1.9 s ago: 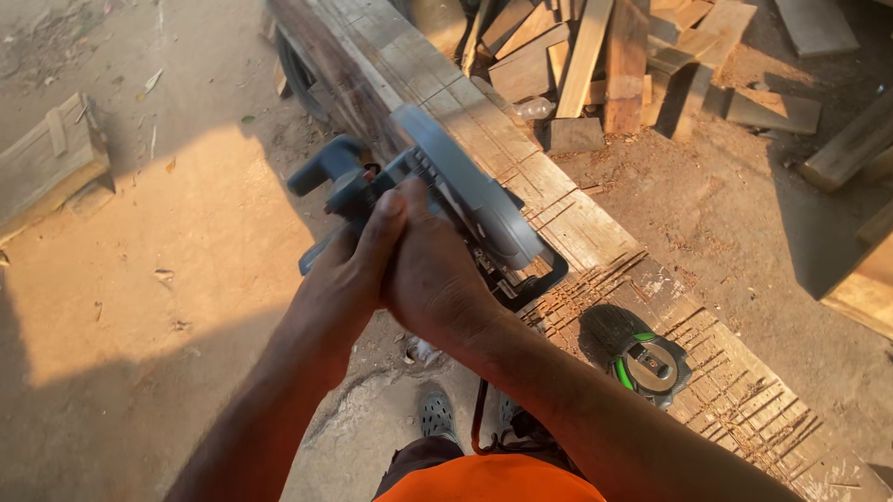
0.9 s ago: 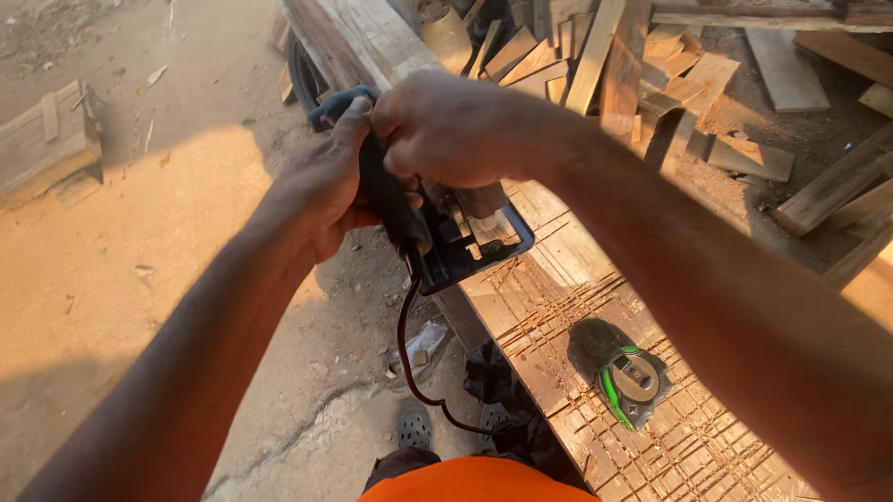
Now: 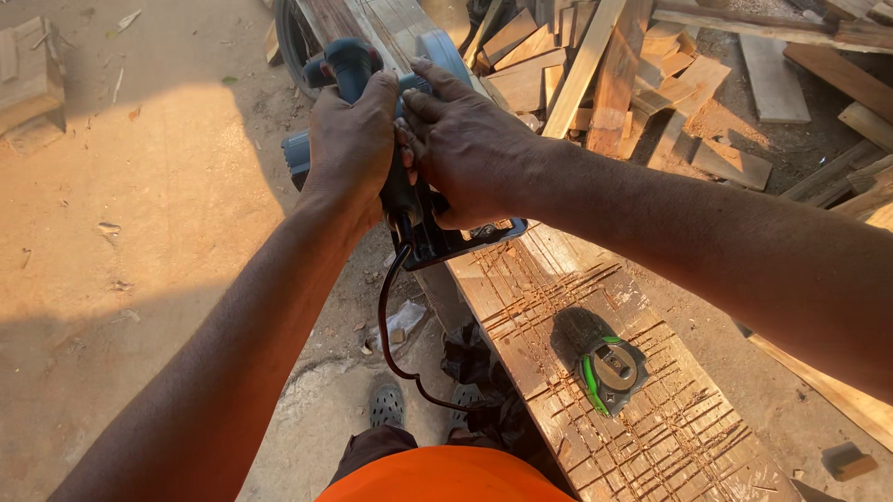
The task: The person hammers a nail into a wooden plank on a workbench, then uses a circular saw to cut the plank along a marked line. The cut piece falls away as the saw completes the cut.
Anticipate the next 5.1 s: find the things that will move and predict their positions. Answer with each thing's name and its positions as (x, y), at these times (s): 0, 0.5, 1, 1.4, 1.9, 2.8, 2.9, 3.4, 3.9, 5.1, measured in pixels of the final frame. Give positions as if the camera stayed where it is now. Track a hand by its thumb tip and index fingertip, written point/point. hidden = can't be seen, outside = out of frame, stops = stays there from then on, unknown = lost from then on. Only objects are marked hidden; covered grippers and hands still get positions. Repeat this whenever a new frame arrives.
blue and silver circular saw: (393, 139) (392, 134) (381, 129) (375, 132) (365, 124) (356, 119) (356, 115) (361, 124) (379, 116) (390, 126)
left hand: (384, 74)/(385, 99) (386, 82)/(381, 97) (381, 97)/(372, 104) (371, 107)/(364, 106) (366, 106)/(360, 114) (296, 69)/(290, 73) (299, 68)/(293, 72) (288, 74)/(293, 83) (287, 63)/(294, 75) (296, 97)/(306, 106)
right hand: (430, 208)/(426, 157) (426, 201)/(390, 140) (417, 198)/(404, 147) (417, 194)/(417, 170) (416, 162)/(402, 159) (391, 182)/(414, 189) (391, 182)/(407, 186) (389, 202)/(425, 185) (399, 206)/(441, 183) (418, 220)/(454, 202)

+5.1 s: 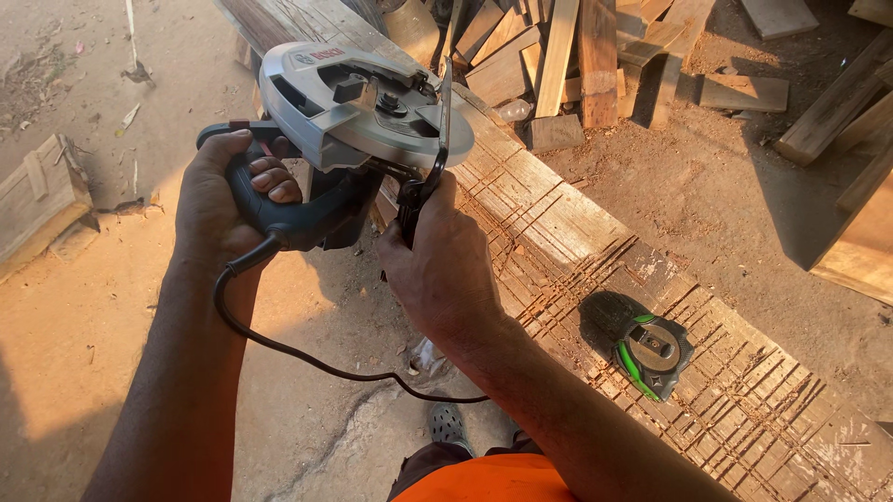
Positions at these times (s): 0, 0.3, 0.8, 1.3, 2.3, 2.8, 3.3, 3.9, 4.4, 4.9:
blue and silver circular saw: (342, 139) (341, 143) (342, 142) (338, 105) (362, 120) (376, 156) (386, 168) (375, 191) (395, 194) (423, 181)
left hand: (245, 137)/(260, 143) (244, 135)/(260, 143) (246, 136)/(264, 141) (264, 104)/(272, 119) (291, 128)/(301, 148) (306, 175)/(327, 189) (316, 190)/(331, 204) (297, 241)/(315, 241) (313, 243)/(336, 236) (340, 208)/(357, 201)
right hand: (390, 228)/(426, 199) (394, 228)/(426, 202) (385, 219)/(423, 196) (304, 181)/(309, 137) (436, 211)/(489, 218) (385, 191)/(503, 160) (432, 208)/(528, 192) (460, 259)/(423, 234) (460, 288)/(452, 249) (452, 251)/(503, 222)

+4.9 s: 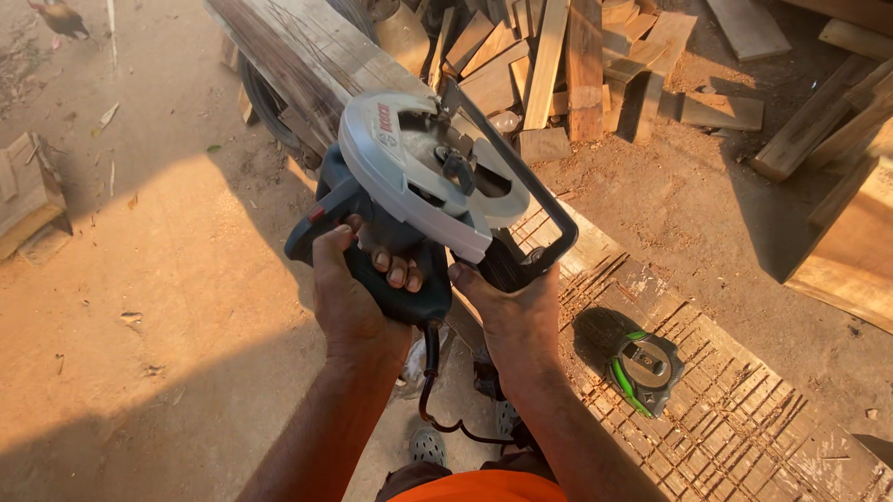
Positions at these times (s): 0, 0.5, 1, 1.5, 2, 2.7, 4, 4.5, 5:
blue and silver circular saw: (426, 202) (442, 196) (471, 196) (476, 177) (467, 221) (497, 315) (454, 307) (459, 306) (437, 281)
green and black tape measure: (645, 370) (645, 370) (645, 370) (645, 370) (645, 370) (645, 370) (645, 370) (645, 370) (689, 409)
left hand: (344, 229)/(360, 221) (378, 195)/(381, 194) (431, 172)/(426, 182) (473, 167)/(464, 168) (325, 216)/(338, 201) (536, 294)/(532, 272) (365, 233)/(352, 206) (588, 332)/(569, 310) (641, 438)/(682, 378)
right hand: (453, 271)/(501, 241) (473, 261)/(522, 245) (514, 289)/(534, 308) (446, 240)/(479, 180) (427, 274)/(441, 231) (390, 352)/(415, 329) (369, 379)/(396, 332) (369, 368)/(384, 331) (367, 367)/(378, 328)

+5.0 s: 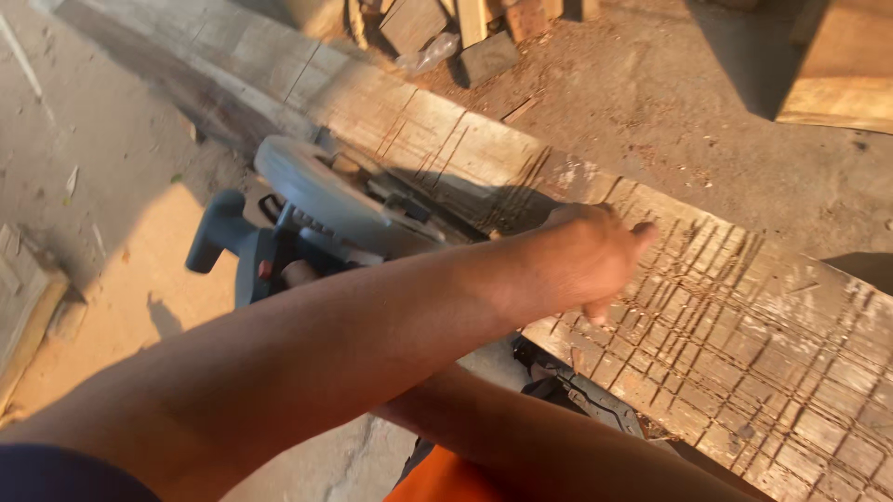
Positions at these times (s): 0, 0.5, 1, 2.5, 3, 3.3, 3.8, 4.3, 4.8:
blue and silver circular saw: (335, 223) (344, 244) (325, 220) (347, 229) (332, 228) (340, 238) stops
green and black tape measure: (628, 272) (681, 294) (652, 283) stops
left hand: (599, 312)/(632, 241) (656, 345)/(722, 230) (211, 216)/(211, 181) (244, 281)/(267, 216) (222, 276)/(249, 214) (237, 289)/(261, 232) (233, 285)/(260, 229) (232, 284)/(262, 230) (225, 282)/(250, 219)
right hand: (286, 329)/(288, 288) (284, 334)/(288, 293) (275, 295)/(296, 258) (260, 309)/(287, 258) (250, 307)/(276, 259) (252, 320)/(280, 271) (256, 317)/(284, 266) (262, 319)/(287, 273) (265, 319)/(287, 272)

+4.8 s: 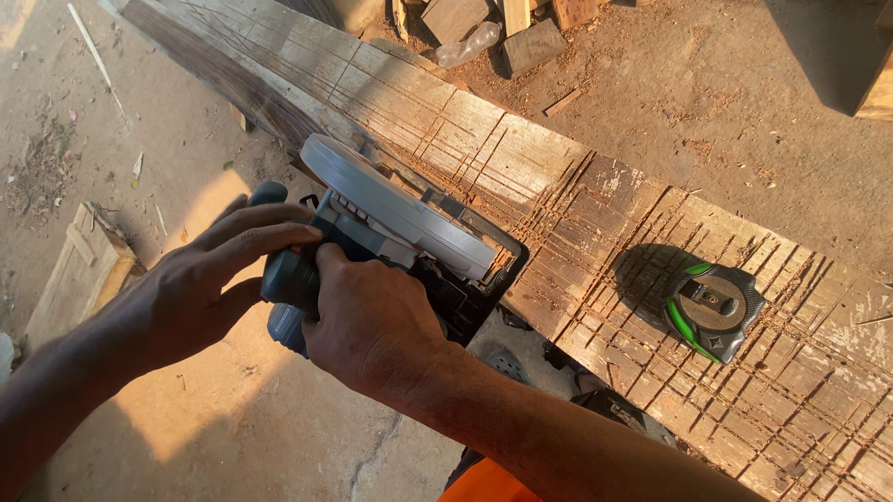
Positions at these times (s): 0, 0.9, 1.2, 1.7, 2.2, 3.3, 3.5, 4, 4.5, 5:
blue and silver circular saw: (380, 244) (366, 237) (379, 247) (381, 240) (376, 236) (370, 231) (369, 230) (366, 226) stops
left hand: (270, 283)/(294, 225) (241, 187)/(253, 199) (264, 197)/(273, 212) (266, 194)/(275, 207) (263, 192)/(267, 206) (258, 185)/(265, 200) (256, 183)/(266, 197) (256, 180)/(263, 195) (255, 178)/(265, 188) (254, 175)/(265, 185)
right hand: (306, 322)/(327, 276) (290, 336)/(308, 277) (303, 334)/(322, 284) (309, 328)/(327, 273) (308, 322)/(324, 271) (301, 312)/(317, 263) (298, 309)/(316, 262) (293, 304)/(314, 259) (293, 299)/(313, 256) (291, 297)/(310, 249)

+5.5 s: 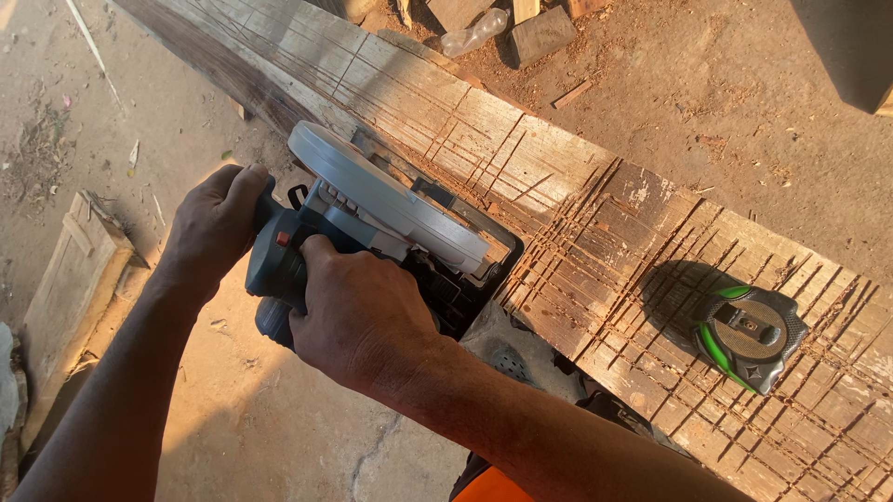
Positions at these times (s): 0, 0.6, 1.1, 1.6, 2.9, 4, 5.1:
blue and silver circular saw: (370, 231) (365, 229) (363, 228) (359, 224) (352, 216) (349, 212) (345, 209)
left hand: (256, 170)/(272, 190) (254, 167)/(271, 189) (252, 167)/(270, 183) (249, 161)/(267, 181) (242, 155)/(261, 175) stops
right hand: (295, 317)/(315, 268) (291, 313)/(313, 256) (290, 312)/(311, 267) (287, 306)/(308, 259) (279, 297)/(299, 242) (279, 296)/(297, 244) (273, 290)/(291, 241)

